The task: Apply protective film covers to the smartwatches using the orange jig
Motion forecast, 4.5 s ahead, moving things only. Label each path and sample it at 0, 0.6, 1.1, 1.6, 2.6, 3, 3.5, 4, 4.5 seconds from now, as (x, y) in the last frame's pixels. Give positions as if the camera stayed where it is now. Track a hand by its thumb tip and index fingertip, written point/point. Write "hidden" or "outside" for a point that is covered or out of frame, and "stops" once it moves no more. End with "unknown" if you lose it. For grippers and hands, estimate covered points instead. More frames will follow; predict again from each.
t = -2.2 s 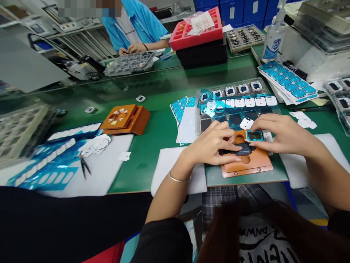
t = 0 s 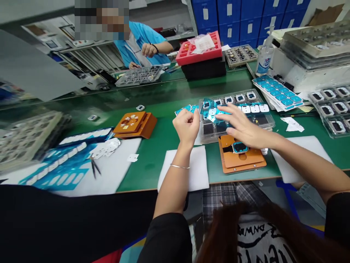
white smartwatch case: (240, 148) (237, 128) (234, 133) (236, 137) (237, 141) (243, 141) stops
left hand: (197, 108)/(195, 125) (235, 152)/(231, 116) (240, 148)/(237, 124) (239, 150)/(240, 126) (237, 157)/(226, 139) (238, 151)/(233, 145) (234, 146)/(235, 142) (235, 147)/(241, 138) (234, 146)/(241, 136)
right hand: (223, 136)/(213, 123) (241, 131)/(238, 123) (236, 131)/(234, 132) (236, 131)/(240, 134) (253, 127)/(252, 130) (245, 133)/(241, 132) (245, 133)/(243, 130) stops

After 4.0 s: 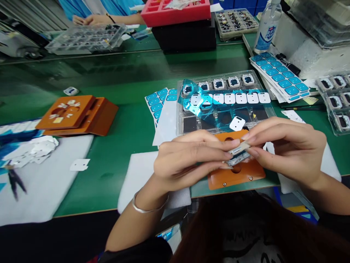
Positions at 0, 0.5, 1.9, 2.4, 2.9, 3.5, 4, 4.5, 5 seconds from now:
white smartwatch case: (239, 153) (239, 154) (237, 148) (238, 149) (240, 151) (240, 151) (241, 155) (242, 161) (241, 163)
left hand: (229, 168)/(242, 161) (228, 167)/(243, 161) (228, 160)/(226, 152) (227, 158)/(234, 158) (228, 161)/(231, 166) (229, 163)/(228, 165) (235, 168)/(253, 143) (242, 177)/(260, 143) (242, 177)/(263, 149)
right hand: (245, 151)/(246, 151) (246, 151)/(247, 150) (256, 153)/(240, 148) (258, 153)/(243, 159) (256, 156)/(249, 159) (257, 152)/(249, 149) (248, 155)/(238, 140) (252, 159)/(250, 139) (251, 162)/(248, 143)

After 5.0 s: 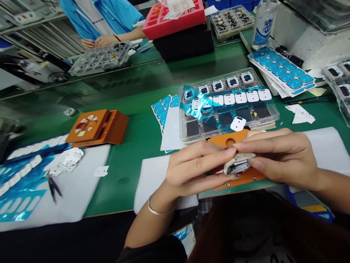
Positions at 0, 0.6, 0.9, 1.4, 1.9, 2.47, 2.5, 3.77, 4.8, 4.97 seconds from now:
left hand: (241, 178)/(251, 151) (237, 170)/(246, 153) (236, 171)/(247, 154) (237, 175)/(245, 155) (238, 178)/(242, 153) (239, 197)/(244, 149) (238, 196)/(244, 148) (238, 191)/(246, 146) (234, 175)/(231, 179) (229, 171)/(234, 175)
right hand: (247, 163)/(236, 146) (241, 165)/(236, 147) (242, 168)/(233, 152) (241, 166)/(234, 150) (242, 166)/(236, 148) (244, 154)/(239, 147) (244, 155)/(239, 148) (243, 163)/(242, 154) (246, 166)/(234, 146) (244, 164)/(237, 144)

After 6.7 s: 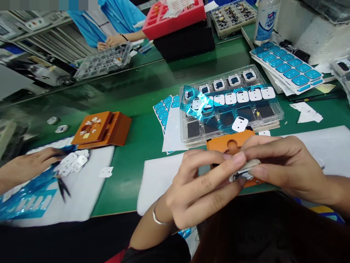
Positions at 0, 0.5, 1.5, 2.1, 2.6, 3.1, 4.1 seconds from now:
white smartwatch case: (245, 170) (247, 169) (247, 167) (250, 165) (252, 164) (254, 162) (242, 165)
left hand: (231, 181)/(239, 181) (232, 181)/(238, 180) (232, 181)/(238, 179) (233, 184)/(237, 180) (231, 181)/(235, 178) (232, 183)/(240, 177) (228, 178)/(235, 172)
right hand: (246, 173)/(232, 158) (244, 176)/(235, 160) (247, 173)/(238, 158) (244, 174)/(241, 161) (244, 177)/(243, 164) (241, 175)/(243, 166) (245, 167)/(230, 151)

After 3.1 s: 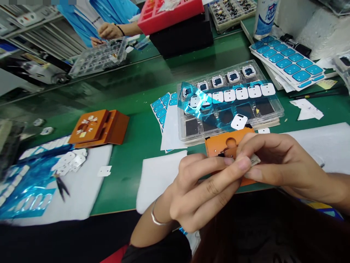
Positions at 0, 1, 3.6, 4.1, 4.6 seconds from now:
white smartwatch case: (253, 161) (240, 164) (249, 161) (250, 160) (241, 167)
left hand: (230, 182)/(238, 176) (226, 177)/(233, 171) unknown
right hand: (239, 175)/(241, 166) (243, 167)/(228, 150) (236, 174)/(229, 165) (234, 177)/(231, 168) (236, 184)/(230, 160)

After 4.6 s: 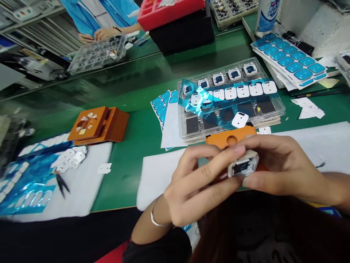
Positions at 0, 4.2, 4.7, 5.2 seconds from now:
white smartwatch case: (243, 164) hidden (211, 123) (208, 166)
orange jig: (237, 153) (45, 186) (61, 180) (61, 180)
orange jig with white tabs: (98, 125) (98, 125) (98, 125) (74, 106)
right hand: (238, 181)/(232, 157) (24, 236)/outside (18, 183)/(13, 156) (61, 135)/(40, 96)

